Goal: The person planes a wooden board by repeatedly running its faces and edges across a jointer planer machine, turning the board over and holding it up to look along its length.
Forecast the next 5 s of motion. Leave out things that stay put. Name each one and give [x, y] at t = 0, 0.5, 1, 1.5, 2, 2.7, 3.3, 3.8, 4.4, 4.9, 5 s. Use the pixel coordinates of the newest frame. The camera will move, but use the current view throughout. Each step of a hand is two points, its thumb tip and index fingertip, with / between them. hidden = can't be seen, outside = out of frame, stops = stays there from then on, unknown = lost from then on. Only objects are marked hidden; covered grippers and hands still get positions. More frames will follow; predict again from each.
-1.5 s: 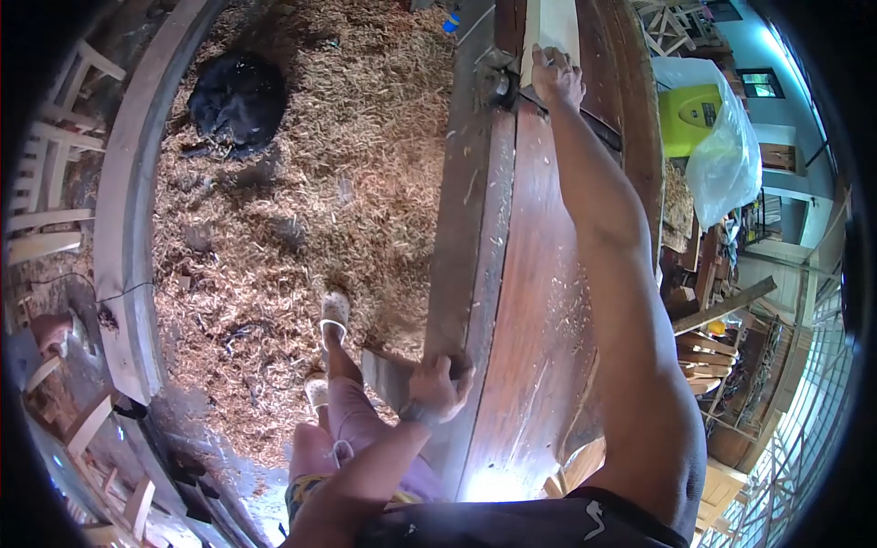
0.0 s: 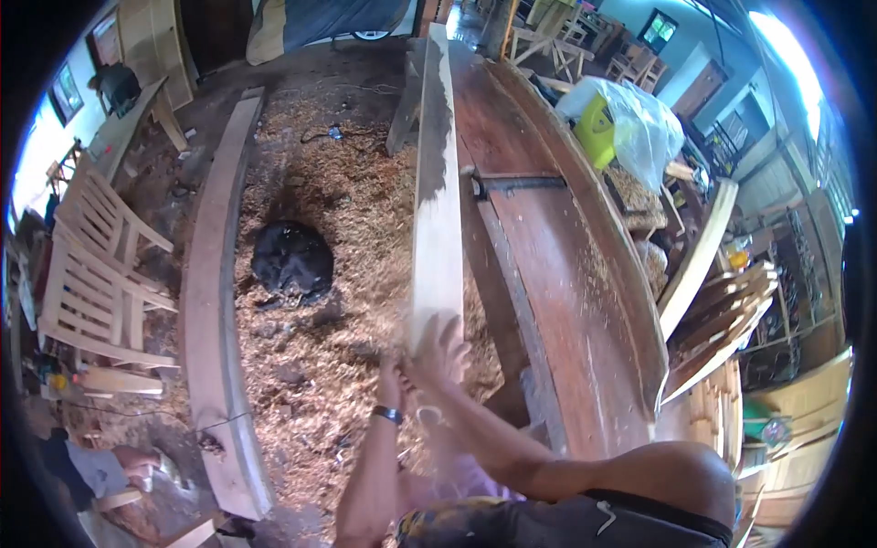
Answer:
long wooden board: [437, 185] [503, 370] [552, 421] [593, 490] [588, 523] [602, 491] [585, 476] [577, 524] outside stops
left hand: [379, 349]/[401, 356] [537, 532]/[516, 525] outside/[534, 540] outside outside [616, 454]/[575, 445] [604, 490]/[576, 486] outside outside [612, 532]/[612, 521] [611, 528]/[611, 518]
right hand: [408, 354]/[439, 315] [537, 489]/[519, 493] outside outside outside outside outside outside outside outside outside

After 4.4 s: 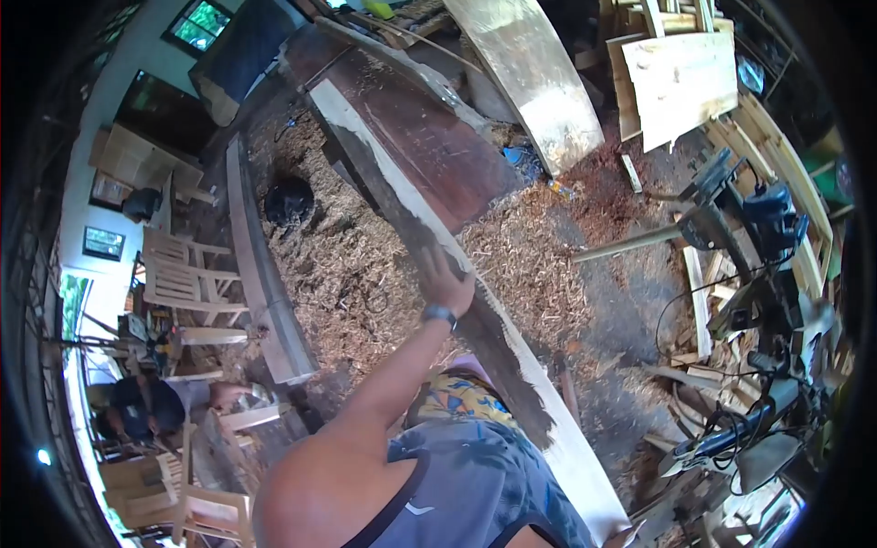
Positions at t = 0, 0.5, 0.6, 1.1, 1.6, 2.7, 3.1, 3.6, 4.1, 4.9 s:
long wooden board: [459, 295] [457, 293] [456, 294] [446, 275] [433, 256] [406, 207] [388, 176] [363, 141] [360, 134] [351, 132]
left hand: [471, 272]/[433, 243] [458, 235]/[430, 213] [454, 230]/[427, 209] [438, 207]/[412, 187] [425, 189]/[402, 171] [395, 153]/[375, 137] [375, 129]/[358, 118] [354, 103]/[339, 94] stops
right hand: [647, 513]/[638, 510] [638, 515]/[633, 515] [633, 516]/[625, 516] [625, 502]/[614, 499] [624, 484]/[601, 483] [606, 437]/[581, 437] [580, 389]/[556, 396] [534, 313]/[516, 330] [504, 271]/[502, 290] [512, 245]/[504, 254]

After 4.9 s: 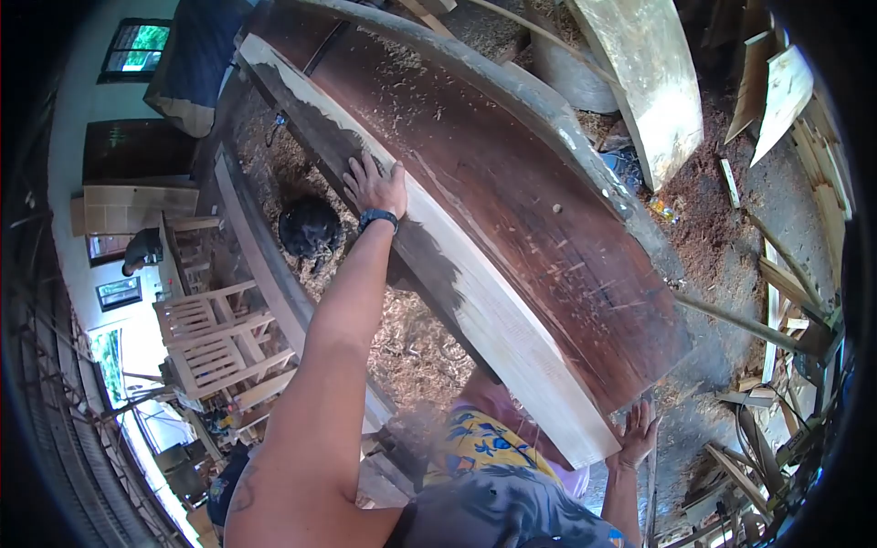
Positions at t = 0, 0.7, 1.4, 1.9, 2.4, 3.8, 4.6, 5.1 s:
long wooden board: [414, 236] [371, 187] [354, 153] [330, 172] [304, 170] [274, 136] [271, 103] [266, 82]
left hand: [399, 165]/[362, 151] [352, 121]/[324, 113] [325, 81]/[305, 79] [376, 228]/[365, 224] [374, 228]/[366, 225] [373, 231]/[363, 226] [381, 237]/[366, 228] [392, 243]/[375, 229]
right hand: [661, 419]/[644, 402] [539, 377]/[566, 344] [475, 280]/[504, 262] [439, 320]/[440, 281] [413, 274]/[405, 236] [317, 169]/[320, 133] [287, 123]/[290, 95] [268, 96]/[273, 73]

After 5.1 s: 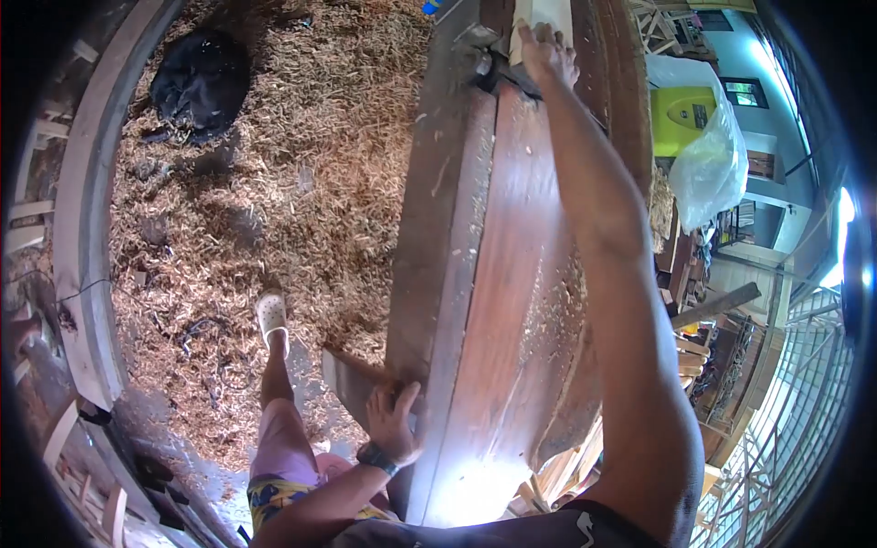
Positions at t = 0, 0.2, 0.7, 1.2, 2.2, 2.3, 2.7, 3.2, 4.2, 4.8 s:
long wooden board: [543, 16] outside outside outside [541, 495] [536, 520] outside hidden hidden outside
left hand: [424, 414]/[416, 383] [423, 413]/[417, 384] [433, 418]/[424, 385] [219, 163]/[287, 180] outside outside outside [235, 503]/[219, 487] [218, 489]/[213, 474] outside
right hand: [519, 23]/[549, 23] outside outside [242, 188]/[328, 130] outside/[437, 545] outside outside unknown

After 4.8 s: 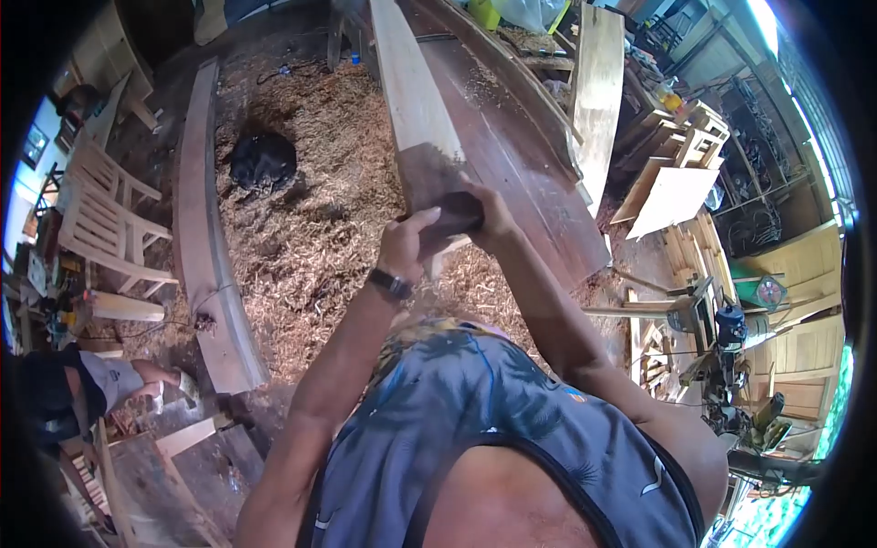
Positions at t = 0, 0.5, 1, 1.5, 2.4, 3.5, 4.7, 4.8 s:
long wooden board: [418, 110] [515, 192] [702, 299] [743, 306] [753, 299] [718, 296] [751, 304] [751, 300]
left hand: [432, 207]/[441, 208] [551, 331]/[514, 316] [692, 370]/[700, 349] [730, 353]/[758, 343] [751, 349]/[770, 327] [740, 355]/[727, 297] [751, 347]/[755, 307] [753, 345]/[759, 308]
right hand: [469, 172]/[443, 182] [540, 271]/[508, 280] [670, 300]/[661, 325] [707, 286]/[723, 319] [714, 278]/[732, 302] [690, 285]/[685, 302] [762, 273]/[743, 310] [764, 276]/[735, 297]

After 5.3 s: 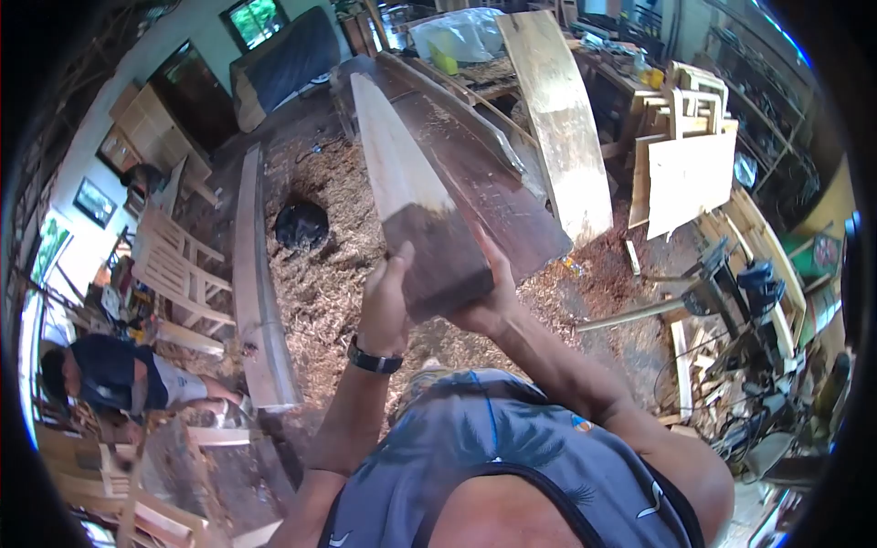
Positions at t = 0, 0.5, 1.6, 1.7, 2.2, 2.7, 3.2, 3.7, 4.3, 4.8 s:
long wooden board: [408, 185] [412, 178] [417, 156] [420, 160] [451, 211] [489, 282] [494, 288] [482, 271] [476, 244] [457, 208]
left hand: [403, 245]/[424, 239] [456, 278]/[460, 275] [433, 163]/[420, 179] [435, 167]/[419, 181] [479, 241]/[470, 249] [535, 331]/[535, 343] [524, 276]/[482, 261] [502, 248]/[466, 233] [479, 211]/[449, 199] [451, 177]/[426, 167]
right hand: [480, 224]/[429, 223] [502, 277]/[465, 285] [509, 322]/[524, 279] [522, 349]/[537, 301] [575, 442]/[597, 403] [647, 498]/[676, 476] [662, 475]/[664, 489] [647, 478]/[627, 490] [626, 455]/[606, 457] [604, 406]/[579, 410]

